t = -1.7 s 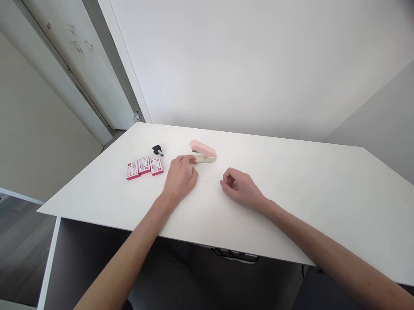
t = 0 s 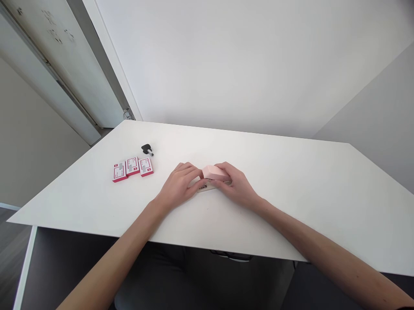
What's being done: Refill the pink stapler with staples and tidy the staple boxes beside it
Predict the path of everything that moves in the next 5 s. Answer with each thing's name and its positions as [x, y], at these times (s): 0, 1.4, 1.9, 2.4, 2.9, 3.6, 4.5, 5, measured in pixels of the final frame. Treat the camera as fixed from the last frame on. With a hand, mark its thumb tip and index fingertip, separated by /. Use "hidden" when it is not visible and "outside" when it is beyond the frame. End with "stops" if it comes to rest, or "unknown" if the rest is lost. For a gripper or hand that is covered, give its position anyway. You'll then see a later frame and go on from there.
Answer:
red and white staple box: [146, 167] [146, 167] [146, 167] [146, 167] [164, 173] [152, 165] [192, 189] [196, 191]
left hand: [206, 179]/[201, 183] [204, 178]/[204, 172] [203, 175]/[202, 166] [194, 175]/[188, 156] [170, 176]/[165, 163] [156, 165]/[146, 160] [195, 195]/[193, 180] [200, 199]/[198, 183]
right hand: [212, 180]/[213, 173] [240, 154]/[244, 152] [246, 156]/[247, 153] [228, 172]/[226, 174] [228, 177]/[224, 179] [226, 179]/[222, 181] [213, 190]/[205, 187] [208, 190]/[203, 190]

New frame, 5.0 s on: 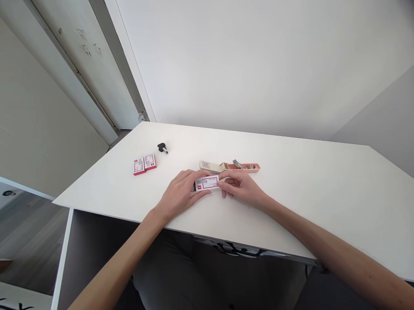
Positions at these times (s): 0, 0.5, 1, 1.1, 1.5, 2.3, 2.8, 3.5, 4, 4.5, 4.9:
red and white staple box: [207, 183] [214, 173] [211, 174] [211, 174] [211, 175] [216, 171] [210, 180] [209, 184] [210, 184] [209, 183] [189, 165]
left hand: [210, 191]/[209, 176] [198, 180]/[201, 169] [200, 181]/[204, 172] [200, 181]/[203, 174] [199, 181]/[202, 176] [205, 185]/[205, 171] [207, 188]/[204, 181] [209, 193]/[201, 179] [204, 184]/[194, 177] [204, 184]/[200, 175] [185, 170]/[181, 166]
right hand: [218, 183]/[214, 184] [227, 175]/[223, 175] [228, 176]/[224, 179] [228, 177]/[223, 179] [227, 177]/[222, 179] [230, 170]/[227, 172] [222, 179]/[224, 174] [219, 187]/[218, 180] [217, 193]/[217, 183] [217, 189]/[217, 183] [220, 184]/[219, 174]

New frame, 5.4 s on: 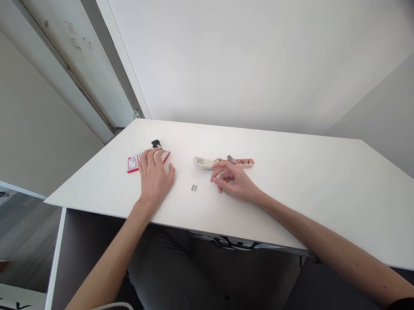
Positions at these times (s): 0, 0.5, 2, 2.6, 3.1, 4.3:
strip of metal staples: [194, 188] [194, 188] [190, 181] [202, 177] [214, 173] [212, 169]
left hand: [171, 164]/[166, 151] [172, 166]/[165, 156] [195, 185]/[193, 184] [217, 174]/[216, 178] [215, 171]/[211, 184] [203, 165]/[204, 174]
right hand: [213, 181]/[212, 171] [214, 181]/[212, 174] [211, 184]/[210, 185] [214, 180]/[208, 176] [215, 176]/[210, 176] [217, 173]/[214, 171]

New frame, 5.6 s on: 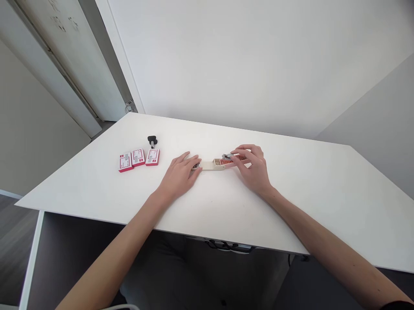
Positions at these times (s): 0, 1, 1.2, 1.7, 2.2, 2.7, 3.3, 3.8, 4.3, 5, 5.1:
pink stapler: [220, 164] [221, 163] [222, 163] [221, 161] [224, 170] [218, 174] [218, 174] [218, 169] [224, 165] stops
red and white staple box: [153, 157] [153, 157] [153, 157] [153, 157] [153, 157] [153, 157] [153, 157] [153, 157] [153, 157] [167, 162] [180, 168]
left hand: [200, 169]/[202, 161] [200, 168]/[202, 161] [200, 168]/[202, 161] [200, 168]/[200, 162] [210, 181]/[209, 174] [212, 185]/[215, 178] [212, 185]/[214, 178] [208, 178]/[207, 169] [193, 173]/[193, 166] [172, 175]/[168, 159] [179, 179]/[180, 166]
right hand: [234, 157]/[230, 156] [234, 157]/[226, 158] [237, 154]/[230, 152] [246, 144]/[246, 142] [228, 163]/[226, 155] [219, 174]/[217, 164] [217, 176]/[214, 167] [217, 172]/[212, 162] [225, 170]/[221, 150] [225, 170]/[222, 149] [224, 172]/[223, 148]

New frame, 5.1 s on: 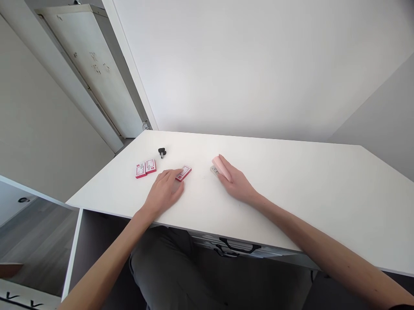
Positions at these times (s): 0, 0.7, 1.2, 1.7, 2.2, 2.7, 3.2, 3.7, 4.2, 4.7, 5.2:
red and white staple box: [184, 173] [204, 181] [207, 182] [210, 186] stops
red and white staple box: [151, 166] [151, 166] [151, 166] [151, 166] [161, 168] [180, 177] [185, 181] [204, 177] [210, 184] stops
red and white staple box: [140, 171] [140, 171] [140, 171] [140, 171] [140, 171] [140, 171] [140, 171] [140, 171] [140, 171] [160, 177] [183, 174]
left hand: [183, 183]/[184, 171] [206, 190]/[211, 176] [210, 190]/[210, 177] [205, 185]/[204, 171] [171, 179]/[164, 166] [183, 182]/[178, 169] [191, 190]/[188, 169] [213, 189]/[206, 165] [183, 172]/[176, 158] [166, 185]/[165, 175] [190, 180]/[185, 160]
right hand: [220, 175]/[220, 154] [219, 167]/[221, 154] [227, 171]/[220, 157] [224, 173]/[217, 163] stops

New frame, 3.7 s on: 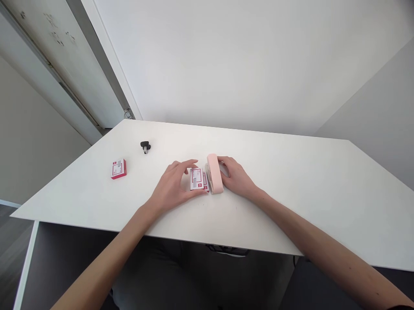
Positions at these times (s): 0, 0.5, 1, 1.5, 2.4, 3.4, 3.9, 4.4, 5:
red and white staple box: [197, 179] [203, 187] stops
red and white staple box: [118, 169] [118, 169] [143, 178] [170, 174] [201, 178] stops
small black and metal keys: [146, 146] [146, 146] [146, 146] [146, 146] [146, 146] [184, 163] [197, 164] [200, 166] [200, 166]
left hand: [206, 192]/[198, 163] [170, 172]/[161, 156] [150, 189]/[149, 175] [179, 182]/[172, 158] [159, 155]/[145, 141] [181, 168]/[184, 158] [192, 169]/[201, 164] [175, 168]/[177, 160] [137, 181]/[139, 168]
right hand: [217, 170]/[212, 161] [218, 170]/[212, 162] [217, 171]/[212, 162] [218, 170]/[211, 162] [218, 170]/[212, 162] [218, 169]/[211, 162] [218, 169]/[211, 162] [222, 167]/[213, 160] [193, 158]/[190, 154]

